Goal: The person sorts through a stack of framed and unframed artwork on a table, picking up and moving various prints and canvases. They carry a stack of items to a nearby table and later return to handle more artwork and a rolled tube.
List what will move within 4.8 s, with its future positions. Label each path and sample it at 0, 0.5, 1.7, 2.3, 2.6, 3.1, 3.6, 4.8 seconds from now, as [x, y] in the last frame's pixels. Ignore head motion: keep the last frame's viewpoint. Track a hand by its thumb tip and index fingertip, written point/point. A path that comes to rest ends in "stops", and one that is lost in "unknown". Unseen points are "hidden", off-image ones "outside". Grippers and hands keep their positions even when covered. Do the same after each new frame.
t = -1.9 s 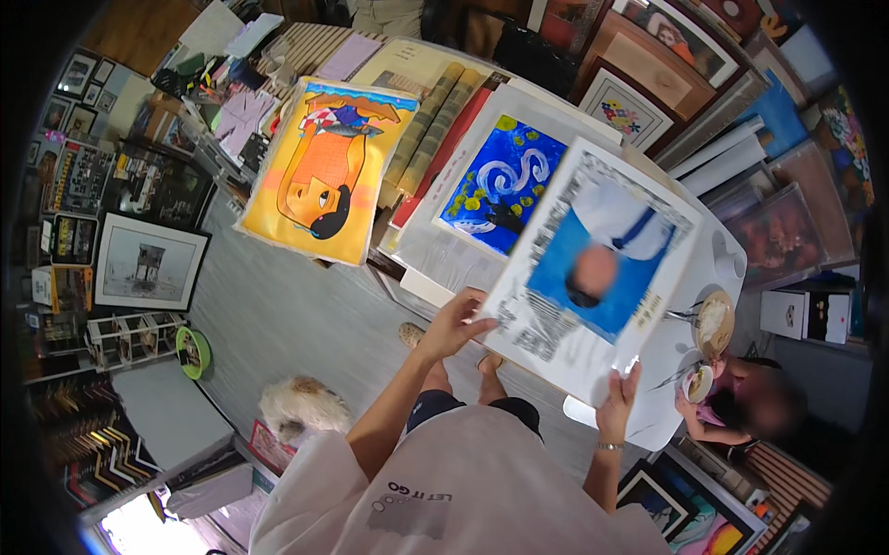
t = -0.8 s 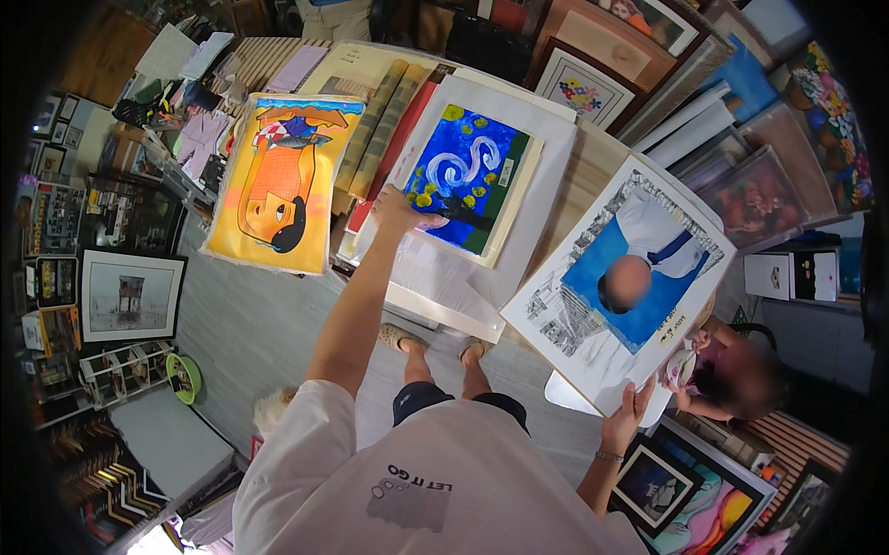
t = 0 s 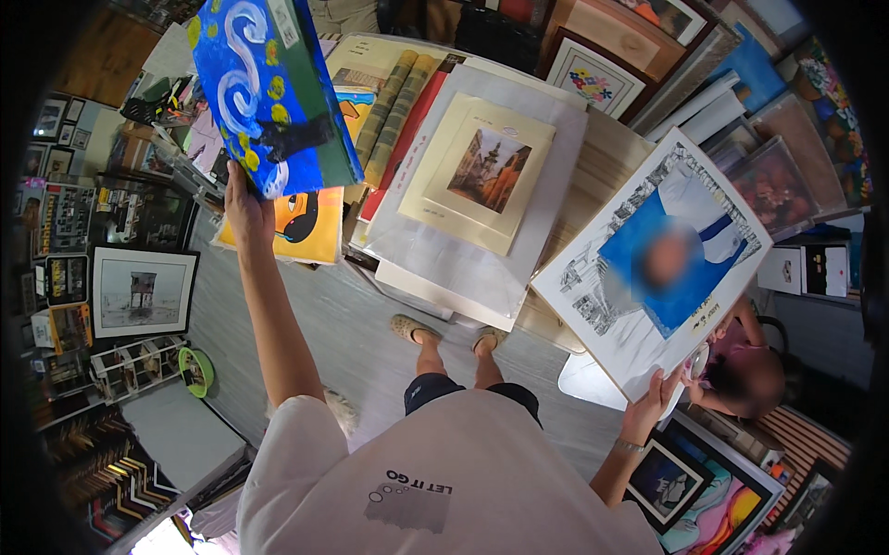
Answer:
white city sketch with blue portrait photo: [656, 266] [660, 259] [664, 272] [660, 270] [654, 262] [498, 199] [488, 205] [492, 193]
blue swirl night painting: [274, 90] [451, 154] [394, 154] [460, 158] [508, 193] hidden hidden hidden
cream street print with translucent backing sheet: [483, 171] [483, 171] [483, 171] [483, 171] [483, 171] hidden hidden [480, 302]
left hand: [230, 165]/[249, 145] [386, 174]/[392, 179] [321, 208]/[334, 200] [387, 176]/[405, 177] [451, 198]/[456, 202] [359, 196]/[392, 197] [417, 198]/[415, 205] [403, 209]/[411, 197]
right hand: [662, 373]/[678, 357] [657, 374]/[677, 361] [671, 384]/[687, 374] [673, 380]/[690, 370] [669, 373]/[686, 363] [564, 267]/[575, 246] [550, 259]/[554, 252] [539, 232]/[534, 227]

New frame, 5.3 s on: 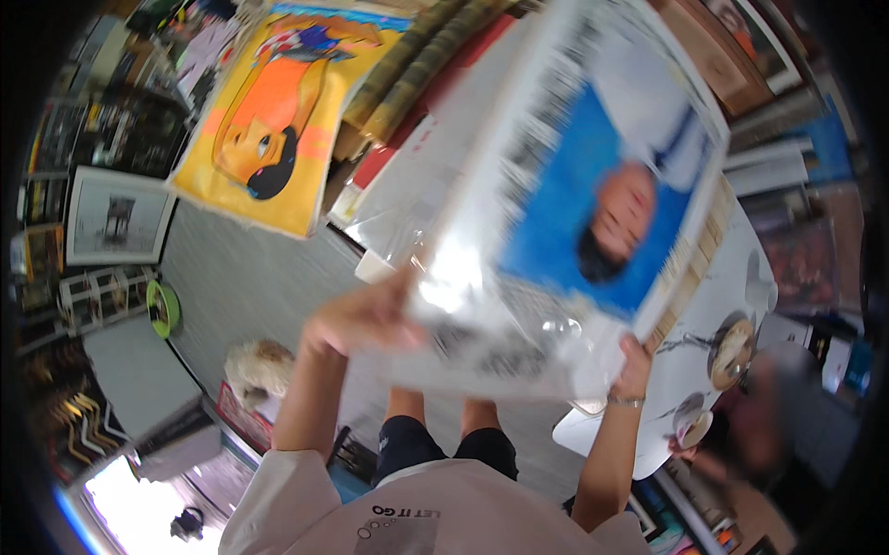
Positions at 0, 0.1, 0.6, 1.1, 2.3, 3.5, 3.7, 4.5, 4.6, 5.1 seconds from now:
white city sketch with blue portrait photo: [583, 222] [632, 271] [707, 396] [705, 375] [741, 373] [710, 399] [699, 386] [699, 376] [702, 378] [710, 374]
cream street print with translucent backing sheet: [621, 333] [663, 344] [842, 389] [835, 361] hidden hidden hidden hidden hidden hidden
plastic-wrapped yellow artwork with graduation photo: [417, 173] [417, 173] [417, 173] [417, 173] [515, 189] [368, 55] [355, 42] [397, 11] [415, 26] [504, 192]
left hand: [418, 346]/[436, 258] [480, 433]/[510, 323] [603, 554]/[639, 478] [616, 546]/[652, 463] [481, 329]/[518, 290] [224, 175]/[250, 141] [211, 172]/[237, 135] [168, 153]/[187, 93] [140, 186]/[170, 105] [358, 272]/[374, 252]
right hand: [621, 340]/[623, 307] [638, 372]/[645, 334] [692, 383]/[682, 356] [701, 389]/[690, 359] [679, 448]/[678, 413] [668, 458]/[664, 426] [659, 456]/[657, 428] [659, 449]/[659, 419] stops

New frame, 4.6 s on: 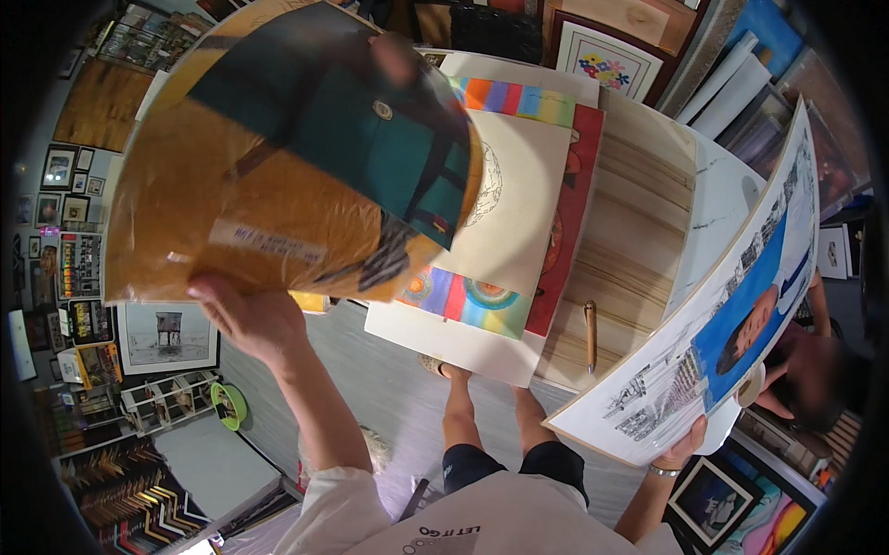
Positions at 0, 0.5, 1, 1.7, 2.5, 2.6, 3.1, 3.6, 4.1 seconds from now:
white city sketch with blue portrait photo: [725, 333] [733, 326] [727, 316] [725, 323] [739, 300] [745, 294] [745, 274] [730, 290] [722, 292]
plastic-wrapped yellow artwork with graduation photo: [306, 160] [469, 229] [478, 234] [479, 245] [466, 261] [466, 261] [460, 267] [469, 266] [453, 251]
left hand: [189, 295]/[192, 246] [371, 330]/[382, 311] [419, 270]/[375, 249] [401, 215]/[401, 227] [347, 314]/[337, 310] [374, 360]/[370, 361] [440, 374]/[420, 368] [445, 370]/[437, 356] [435, 346]/[407, 334]
right hand: [699, 420]/[694, 388] [708, 421]/[698, 393] [707, 417]/[692, 388] [711, 421]/[701, 393] [704, 439]/[726, 396] [716, 426]/[732, 392] [720, 418]/[720, 378] [694, 445]/[707, 403] [708, 421]/[696, 381]

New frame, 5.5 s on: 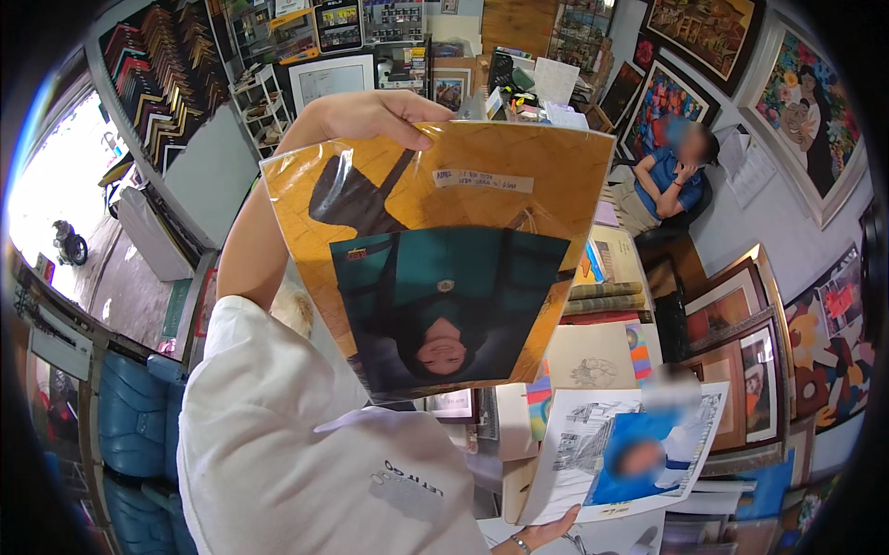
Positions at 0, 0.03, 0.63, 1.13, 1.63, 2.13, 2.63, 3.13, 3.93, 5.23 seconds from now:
white city sketch with blue portrait photo: [628, 451] [630, 453] [627, 466] [615, 473] [591, 532] [576, 522] [571, 526] [573, 531] [595, 527] [588, 519]
plastic-wrapped yellow artwork with graduation photo: [442, 264] [444, 259] [502, 132] [531, 204] [500, 278] stops
rainbow artwork with cream pencil sketch: [590, 368] [590, 368] [590, 368] [590, 368] [590, 368] [590, 368] [590, 368] [590, 368] [579, 362] [531, 216]
left hand: [423, 146]/[450, 127] [424, 144]/[451, 125] [396, 70]/[411, 56] [470, 216]/[465, 203] [476, 252]/[468, 239] [553, 344]/[550, 308] [549, 337]/[548, 307] [539, 338]/[526, 316] [546, 376]/[529, 380] [472, 216]/[474, 211]
right hand: [576, 509]/[577, 493] [576, 509]/[576, 493] [568, 507]/[574, 500] [553, 513]/[557, 505] [530, 554]/[531, 543] [531, 554]/[532, 551] outside outside outside [534, 554]/[540, 550]

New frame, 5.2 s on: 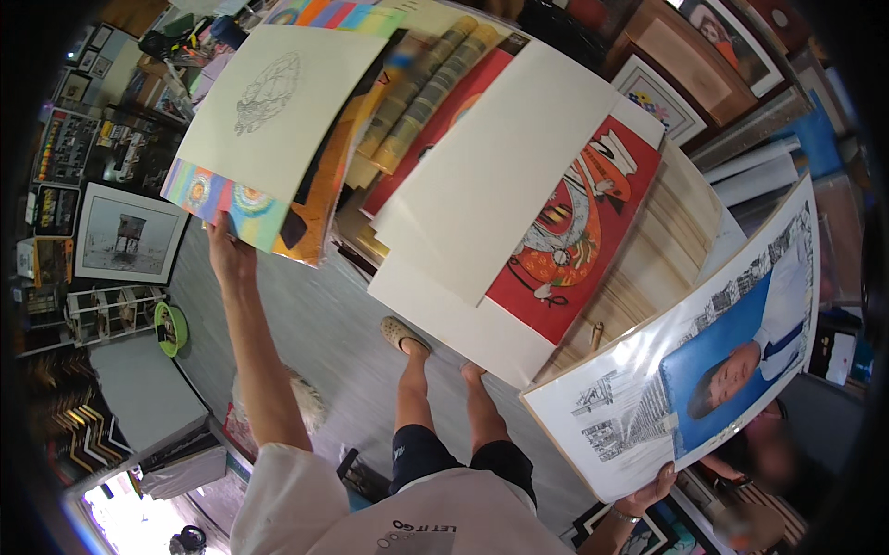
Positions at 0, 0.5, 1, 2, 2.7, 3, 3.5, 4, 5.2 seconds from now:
white city sketch with blue portrait photo: [697, 368] [693, 371] [692, 364] [744, 433] [745, 415] [751, 401] [763, 396] [759, 396] [753, 426]
rainbow artwork with cream pencil sketch: [271, 114] [286, 125] stops
long blank cream board: [497, 166] [497, 166] [497, 166] [666, 281] [675, 265] stops
red folk art print of musicians: [563, 222] [563, 222] [563, 222] [563, 222] [563, 222] [521, 183] [552, 231] [532, 251] [349, 127]
large white board with small stamp: [458, 326] [458, 326] [458, 326] [458, 326] [458, 326] [458, 326] [458, 326] [458, 326] [533, 222]
left hand: [218, 211]/[220, 197] [252, 235]/[251, 233] [421, 255]/[420, 265] [617, 373]/[621, 373] [520, 301]/[500, 306] [523, 279]/[515, 284] [548, 320]/[547, 305] [489, 360]/[484, 324] [448, 331]/[439, 325]
right hand: [666, 468]/[670, 439] [664, 472]/[666, 444] [662, 471]/[667, 443] [689, 533]/[693, 500] [666, 531]/[692, 501] [695, 515]/[703, 486] [690, 519]/[703, 487] [662, 516]/[699, 497] [683, 544]/[695, 515]

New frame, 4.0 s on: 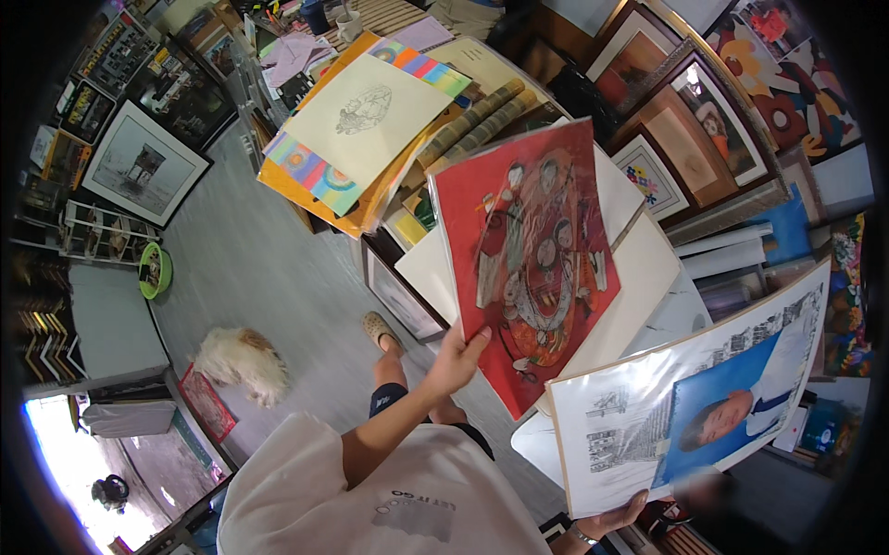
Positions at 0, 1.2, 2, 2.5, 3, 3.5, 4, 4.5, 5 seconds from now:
white city sketch with blue portrait photo: [694, 407] [690, 434] [664, 419] [671, 406] [665, 399] [663, 408] [672, 408] [664, 406] [659, 402]
red folk art print of musicians: [531, 264] [418, 141] stops
large white board with small stamp: [431, 271] [535, 243] [532, 233] [428, 131] [350, 118] [359, 119] stops
left hand: [489, 332]/[488, 306] [452, 316]/[442, 312] [452, 279]/[452, 268] [280, 216]/[291, 198] [256, 166]/[269, 163] [360, 245]/[362, 245] [497, 255]/[497, 261] [493, 247]/[463, 245] [484, 177]/[472, 136]
right hand: [609, 501]/[642, 491] [630, 528]/[638, 507] [626, 517]/[629, 489] [617, 505]/[631, 484] [632, 496]/[638, 469] [618, 508]/[626, 489] [603, 518]/[631, 495] [619, 503]/[636, 481] [624, 500]/[627, 476]

